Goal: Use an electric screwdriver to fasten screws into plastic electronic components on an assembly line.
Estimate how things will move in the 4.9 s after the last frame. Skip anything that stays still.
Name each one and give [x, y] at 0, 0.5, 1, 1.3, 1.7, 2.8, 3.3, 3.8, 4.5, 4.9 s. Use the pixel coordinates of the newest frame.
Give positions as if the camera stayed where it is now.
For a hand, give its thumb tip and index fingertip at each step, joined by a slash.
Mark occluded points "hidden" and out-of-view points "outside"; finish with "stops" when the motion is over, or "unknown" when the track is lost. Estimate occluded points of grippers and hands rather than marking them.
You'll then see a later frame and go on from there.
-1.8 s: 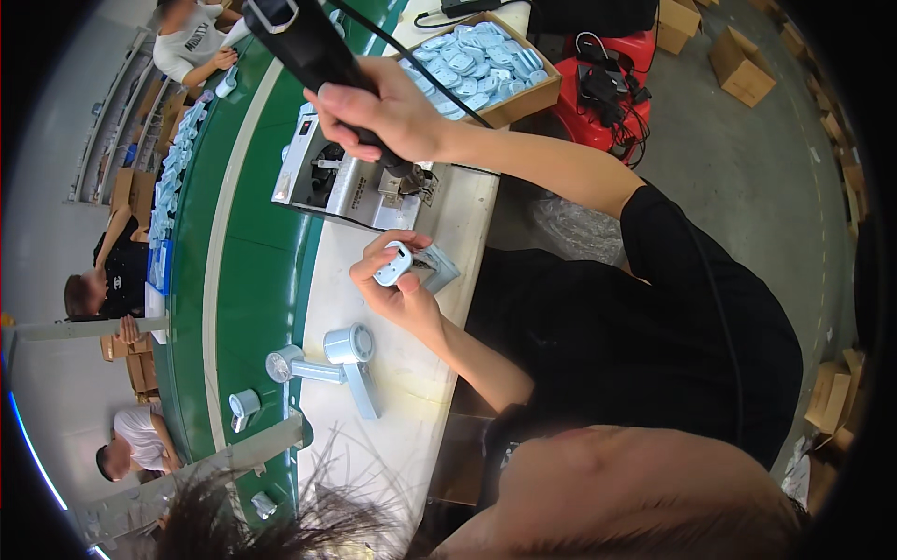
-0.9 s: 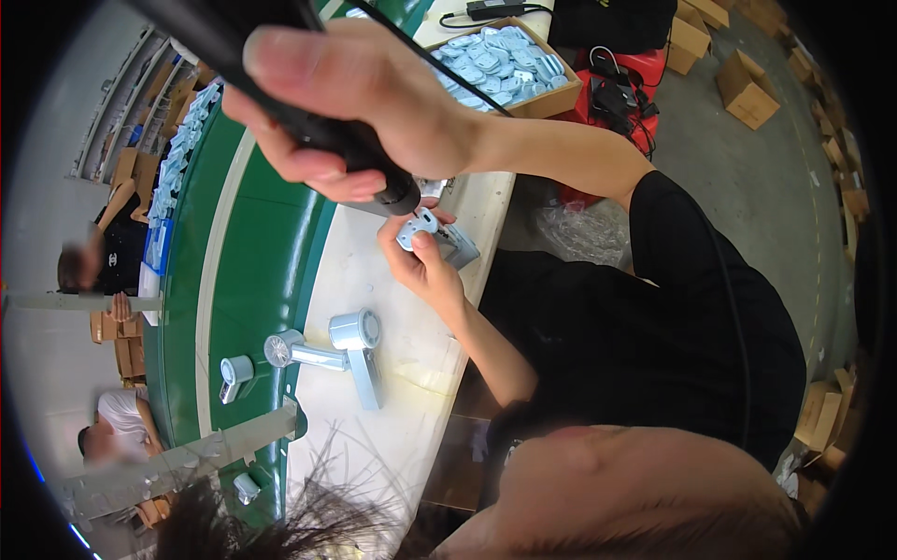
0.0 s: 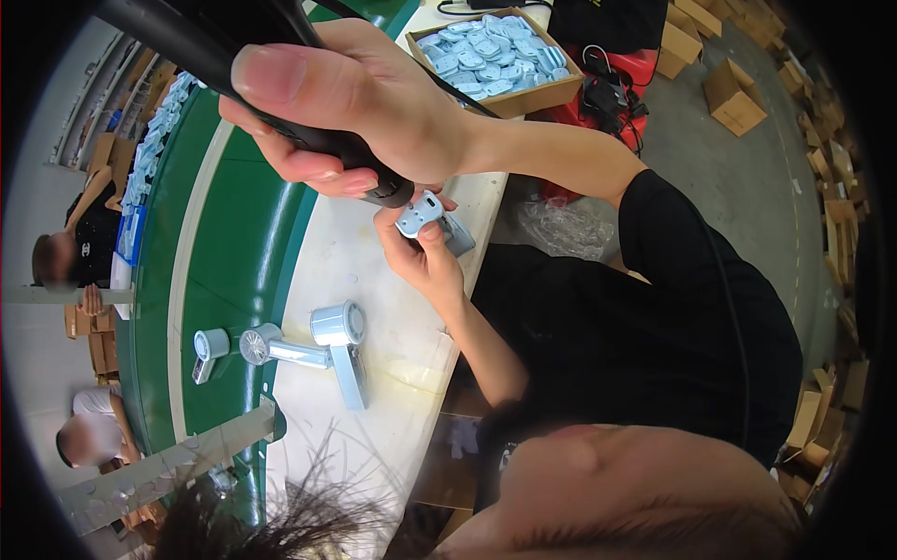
black electric screwdriver: [266, 84] [473, 33] [415, 40] [459, 42] [377, 52] [407, 19] [410, 29] [258, 54] [308, 36] [305, 43]
light blue handheld fan: [437, 225] [436, 209] [443, 214] [443, 211] [447, 213] [452, 209] [442, 217] [447, 214] [450, 208] [449, 215]
left hand: [431, 230]/[407, 193] [423, 196]/[398, 176] [443, 208]/[408, 185] [444, 200]/[414, 183] [458, 212]/[405, 174] [449, 198]/[422, 180] [438, 200]/[415, 188] [444, 196]/[416, 188] [451, 194]/[420, 184] [451, 201]/[427, 191]
right hand: [220, 103]/[274, 147] outside [393, 61]/[398, 82] outside/[415, 21] outside/[339, 89] [403, 48]/[386, 70] outside/[331, 4] [224, 117]/[303, 153] [262, 64]/[316, 126] [275, 62]/[314, 133]

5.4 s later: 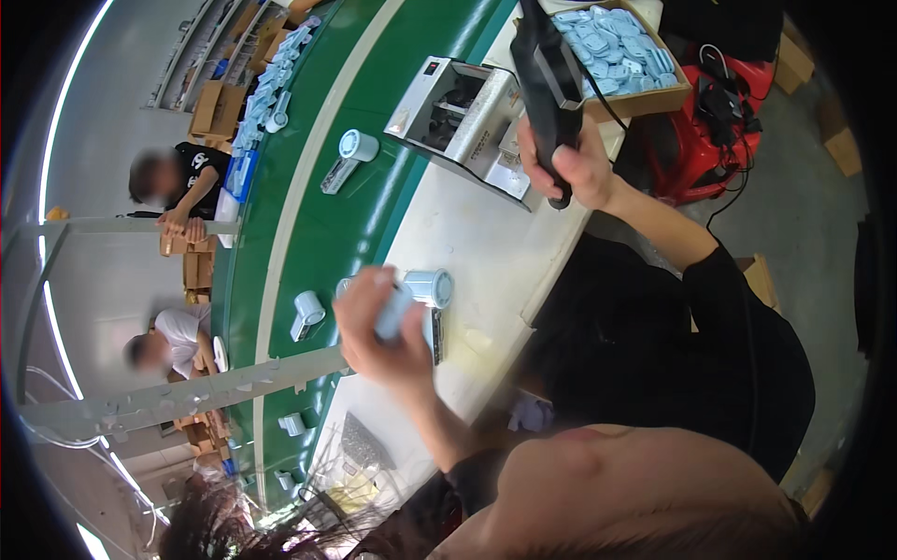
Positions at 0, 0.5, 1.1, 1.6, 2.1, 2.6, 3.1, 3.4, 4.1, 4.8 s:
black electric screwdriver: [551, 98] [508, 176] [502, 138] [590, 38] [584, 22] [497, 195] [526, 36] [501, 33] [449, 82] [403, 119]
light blue handheld fan: [395, 308] [414, 162] stops
light blue handheld fan: [352, 155] [352, 155] [300, 150] [518, 239] [547, 215] [528, 242] [518, 227] [537, 224] stops
small light blue end cap: hidden hidden hidden hidden hidden [526, 245] [499, 218] [519, 213] [521, 210] [528, 214]
left hand: [419, 293]/[382, 281] [345, 148]/[333, 139] [285, 137]/[274, 141] [505, 214]/[469, 198] [547, 220]/[506, 173] [559, 282]/[478, 192] [511, 208]/[501, 192] [538, 224]/[516, 192] [537, 219]/[519, 190] [547, 215]/[522, 195]
right hand: [553, 155]/[529, 149] [516, 221]/[515, 173] [511, 195]/[509, 157] [622, 73]/[620, 50] [600, 57]/[607, 36] [527, 250]/[515, 204] [511, 50]/[500, 68] [491, 77]/[483, 81] [387, 68]/[438, 139] [372, 169]/[418, 177]

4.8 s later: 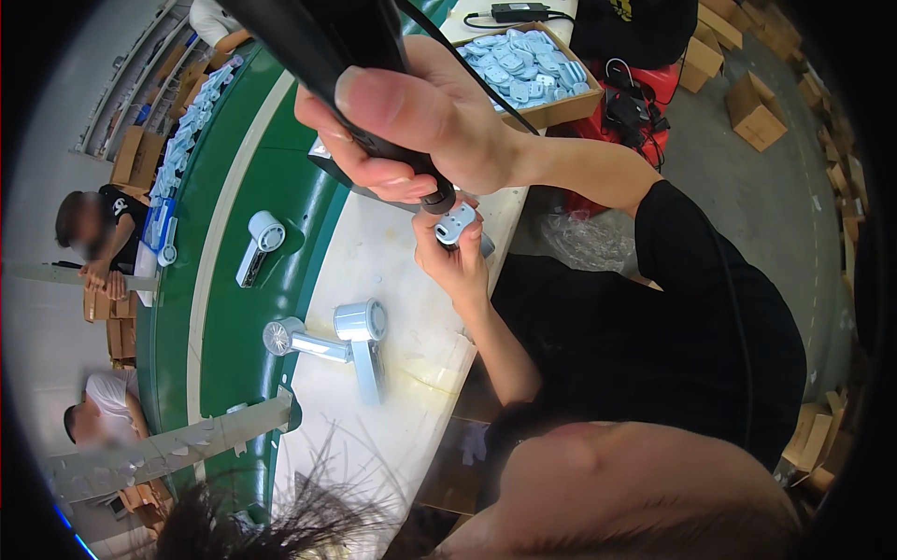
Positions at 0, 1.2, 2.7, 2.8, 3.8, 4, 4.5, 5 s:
black electric screwdriver: [350, 77] [470, 65] [510, 81] [502, 90] [455, 141] [449, 155] [434, 143] [513, 61]
light blue handheld fan: [467, 232] [464, 228] [383, 299] [368, 291] [266, 173] stops
light blue handheld fan: [261, 244] [261, 244] [261, 244] [261, 244] [276, 231] [283, 368] [308, 396] [308, 396]
light blue handheld fan: [242, 458] [242, 458] [242, 458] [242, 458] [242, 458] [242, 458] [242, 458] [244, 283]
left hand: [474, 219]/[444, 207] [471, 219]/[439, 198] [398, 290]/[355, 289] [371, 275]/[334, 272] [288, 282]/[256, 277] [311, 402]/[283, 406] [240, 347]/[222, 324] [231, 345]/[208, 337]
right hand: [321, 113]/[356, 152] [471, 10]/[429, 71] [525, 137]/[477, 133] [512, 149]/[479, 144] [446, 191]/[435, 150] [443, 206]/[429, 158] [439, 191]/[429, 155] [494, 99]/[509, 58]

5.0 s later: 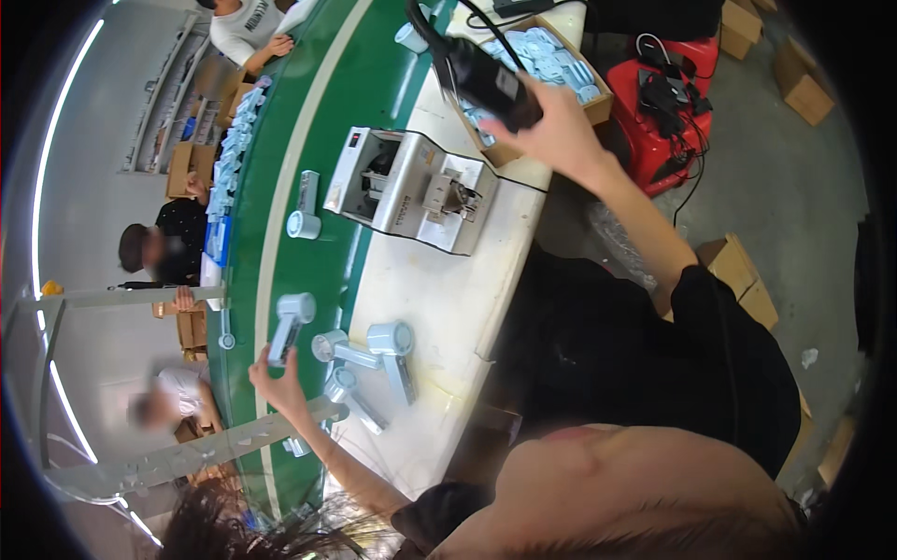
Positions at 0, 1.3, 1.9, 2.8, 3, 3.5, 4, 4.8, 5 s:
black electric screwdriver: [488, 87] [411, 241] [375, 135] [238, 311] [249, 303] [232, 304] [373, 157] [269, 322] [263, 322]
light blue handheld fan: [290, 322] [449, 298] [435, 303] stops
left hand: [289, 363]/[269, 358] [446, 279]/[428, 254] [435, 302]/[425, 266] [432, 302]/[425, 269] [432, 297]/[427, 265] stops
right hand: [474, 135]/[484, 83] [446, 286]/[449, 247] [361, 163]/[374, 169] [236, 353]/[298, 333] [241, 348]/[302, 324] [243, 360]/[298, 335] [350, 171]/[380, 185] [218, 327]/[292, 317] [226, 342]/[309, 322]

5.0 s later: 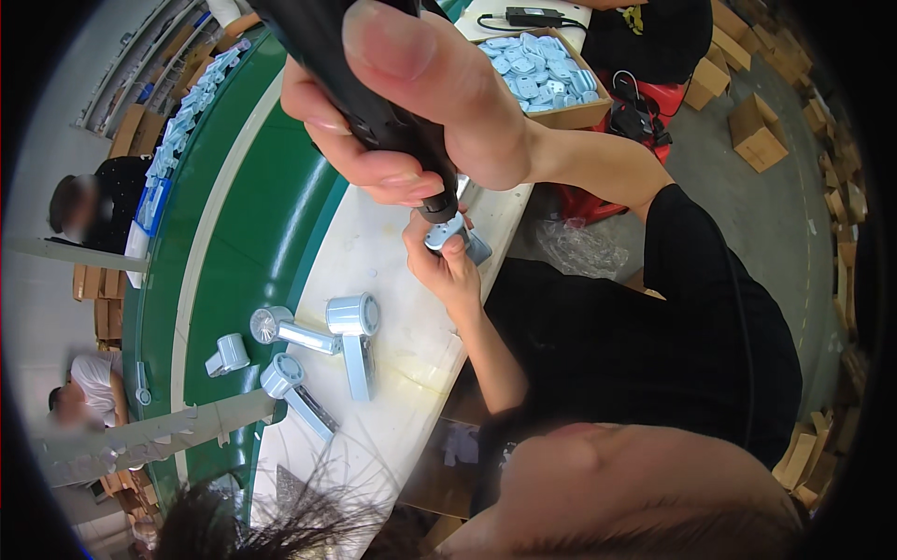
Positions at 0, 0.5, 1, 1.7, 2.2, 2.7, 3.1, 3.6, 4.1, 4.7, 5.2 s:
black electric screwdriver: [367, 84] [376, 95] [379, 84] [282, 95] [570, 83] [422, 163] [451, 130] [449, 96] [486, 75] [486, 53] [511, 27]
light blue handheld fan: [461, 239] [458, 246] [464, 241] [467, 245] [480, 268] [303, 142] [331, 116] stops
light blue handheld fan: [227, 356] [227, 356] [227, 356] [227, 356] [227, 356] [227, 356] [227, 356] [308, 176] [342, 67] [458, 268] [453, 257]
small light blue end cap: [444, 232] [441, 237] [444, 234] [447, 237] [442, 271] hidden hidden hidden hidden hidden hidden
left hand: [455, 242]/[434, 210] [452, 244]/[434, 212] [454, 245]/[439, 213] [457, 241]/[435, 211] [447, 297]/[427, 262] [290, 168]/[272, 167] [216, 259]/[212, 232] [213, 247]/[200, 237] [152, 65]/[158, 98] [446, 248]/[397, 225] [452, 259]/[391, 230]
right hand: [323, 43]/[392, 152] [362, 7]/[390, 134] [336, 94]/[399, 171] [299, 196]/[369, 209] [635, 12]/[499, 77] [437, 214]/[424, 179] [446, 182]/[441, 165] [461, 146]/[469, 135] [519, 93]/[510, 71] [513, 78]/[508, 52] [516, 66]/[516, 51]

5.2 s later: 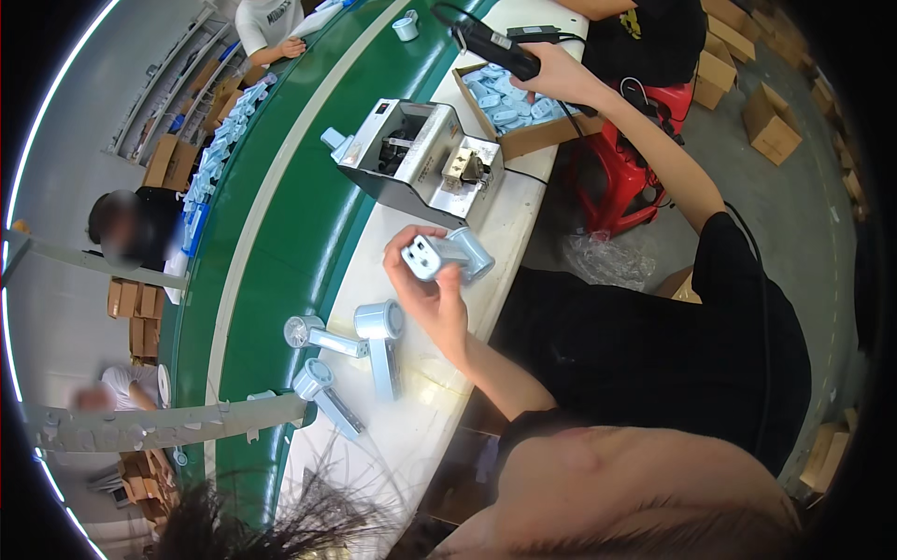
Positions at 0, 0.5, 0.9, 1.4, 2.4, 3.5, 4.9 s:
black electric screwdriver: [500, 50] [429, 223] [419, 174] [429, 80] [408, 90] [423, 94] [411, 98]
light blue handheld fan: [448, 255] [471, 260] [471, 254] [468, 232] stops
small light blue end cap: hidden [475, 257] [466, 251] [452, 228] [453, 232] [462, 228] [460, 228]
left hand: [454, 261]/[403, 240] [493, 274]/[417, 221] [471, 243]/[437, 214] [455, 225]/[446, 209] [453, 233]/[441, 214] [480, 223]/[456, 210] [477, 224]/[457, 209]
right hand: [509, 86]/[509, 71] [472, 260]/[449, 229] [457, 228]/[452, 188] [417, 91]/[411, 101] outside/[365, 72] [390, 10]/[377, 93] [374, 50]/[399, 124]

